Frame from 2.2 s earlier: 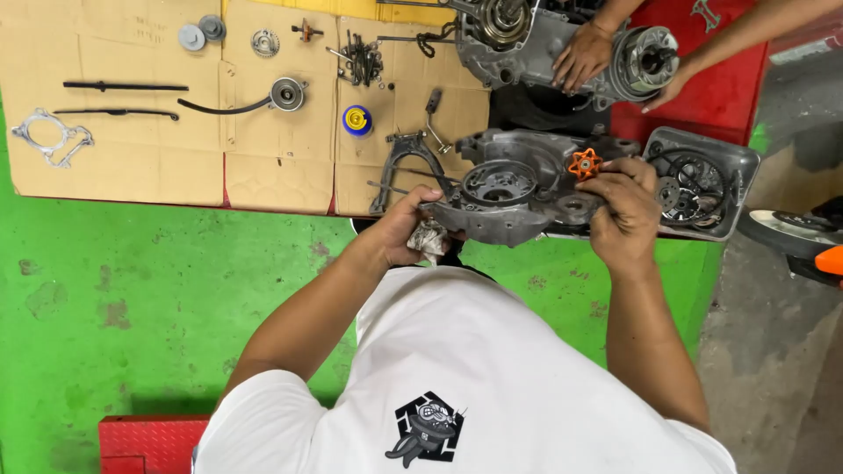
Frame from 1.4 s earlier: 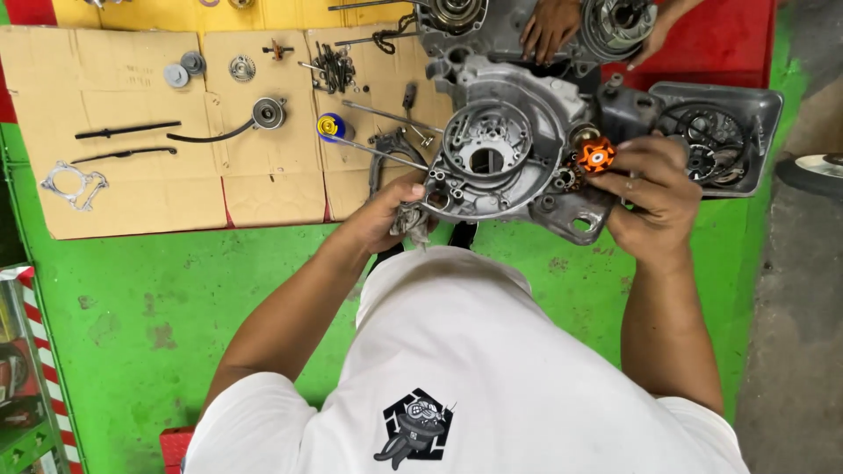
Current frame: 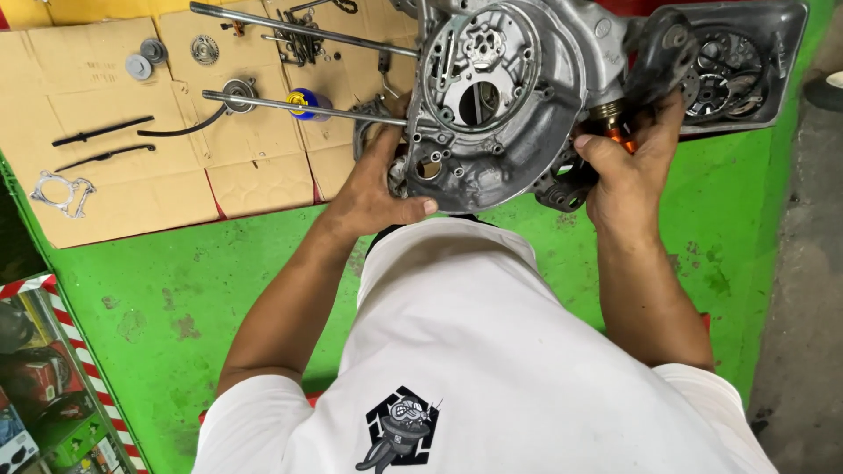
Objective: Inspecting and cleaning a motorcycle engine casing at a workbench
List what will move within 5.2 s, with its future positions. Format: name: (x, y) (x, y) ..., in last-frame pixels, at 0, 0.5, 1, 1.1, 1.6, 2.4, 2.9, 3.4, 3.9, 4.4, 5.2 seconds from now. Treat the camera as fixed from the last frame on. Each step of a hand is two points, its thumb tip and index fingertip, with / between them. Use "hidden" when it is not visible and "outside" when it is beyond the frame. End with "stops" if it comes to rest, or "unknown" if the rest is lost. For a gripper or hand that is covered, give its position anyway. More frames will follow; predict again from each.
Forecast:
grey engine casing half with long studs and orange cap: (511, 92) (536, 83) (573, 99) (566, 99) (588, 115) (589, 119) (592, 118) (597, 130) (577, 129) (550, 117) (537, 115)
crumpled dirty white rag: (398, 174) (417, 153) hidden hidden hidden hidden hidden hidden hidden hidden hidden
left hand: (435, 202)/(415, 101) (449, 178)/(417, 81) (504, 146)/(507, 134) (531, 141)/(535, 127) (569, 131)/(567, 136) (567, 129)/(564, 125) (590, 110)/(589, 110) (369, 143)/(363, 139) (263, 118)/(257, 120) (504, 86)/(495, 91) (484, 80)/(478, 84)
right hand: (584, 142)/(644, 76) (594, 144)/(665, 82) (605, 156)/(664, 117) (603, 159)/(652, 125) (604, 172)/(651, 143) (607, 172)/(654, 140) (610, 174)/(655, 145) (629, 180)/(674, 156) (606, 177)/(668, 150) (589, 164)/(649, 121) (575, 158)/(636, 112)

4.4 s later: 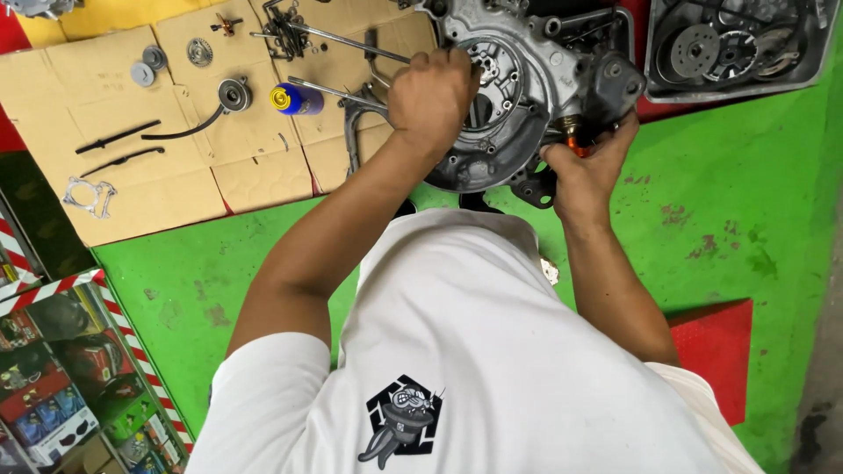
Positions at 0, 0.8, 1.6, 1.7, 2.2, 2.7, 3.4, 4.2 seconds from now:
grey engine casing half with long studs and orange cap: (507, 97) (490, 96) (504, 91) (503, 92) (496, 100) (581, 86) (660, 77) (723, 3)
left hand: (460, 67)/(451, 74) (437, 63)/(432, 68) (327, 91)/(324, 100) (292, 112)/(284, 121) (230, 229)/(213, 215) (376, 166)/(371, 158) (579, 101)/(570, 73) (339, 272)/(343, 300)
right hand: (551, 145)/(613, 94) (534, 140)/(595, 85) (548, 141)/(608, 89) (546, 139)/(608, 94) (540, 137)/(588, 95) (614, 130)/(667, 105) (681, 128)/(736, 117) (756, 63)/(810, 42)

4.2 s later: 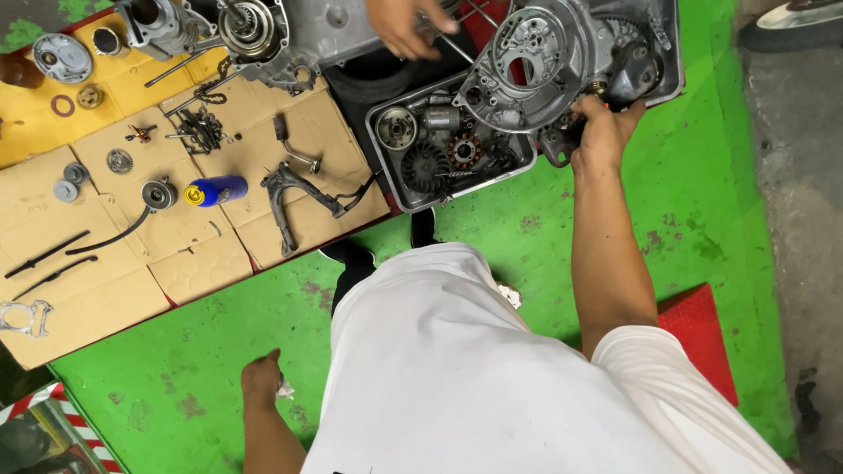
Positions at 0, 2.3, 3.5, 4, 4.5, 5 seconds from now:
crumpled dirty white rag: (285, 388) hidden (270, 250) (393, 224) (452, 333) (415, 309)
left hand: (274, 351)/(282, 379) (277, 374)/(263, 372) (244, 221)/(263, 190) (239, 284)/(238, 263) (207, 323)/(208, 325) (196, 296)/(197, 293)
right hand: (579, 108)/(618, 84) outside (281, 242)/(274, 236) (383, 235)/(392, 231) (454, 322)/(463, 321) (415, 315)/(424, 305)

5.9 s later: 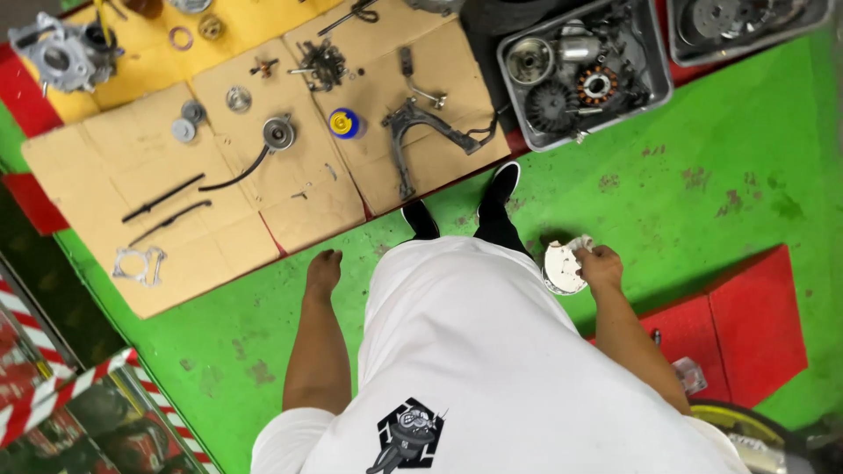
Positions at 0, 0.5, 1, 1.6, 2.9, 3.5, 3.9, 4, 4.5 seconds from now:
crumpled dirty white rag: (581, 246) (583, 254) (565, 267) (577, 254) (591, 248) stops

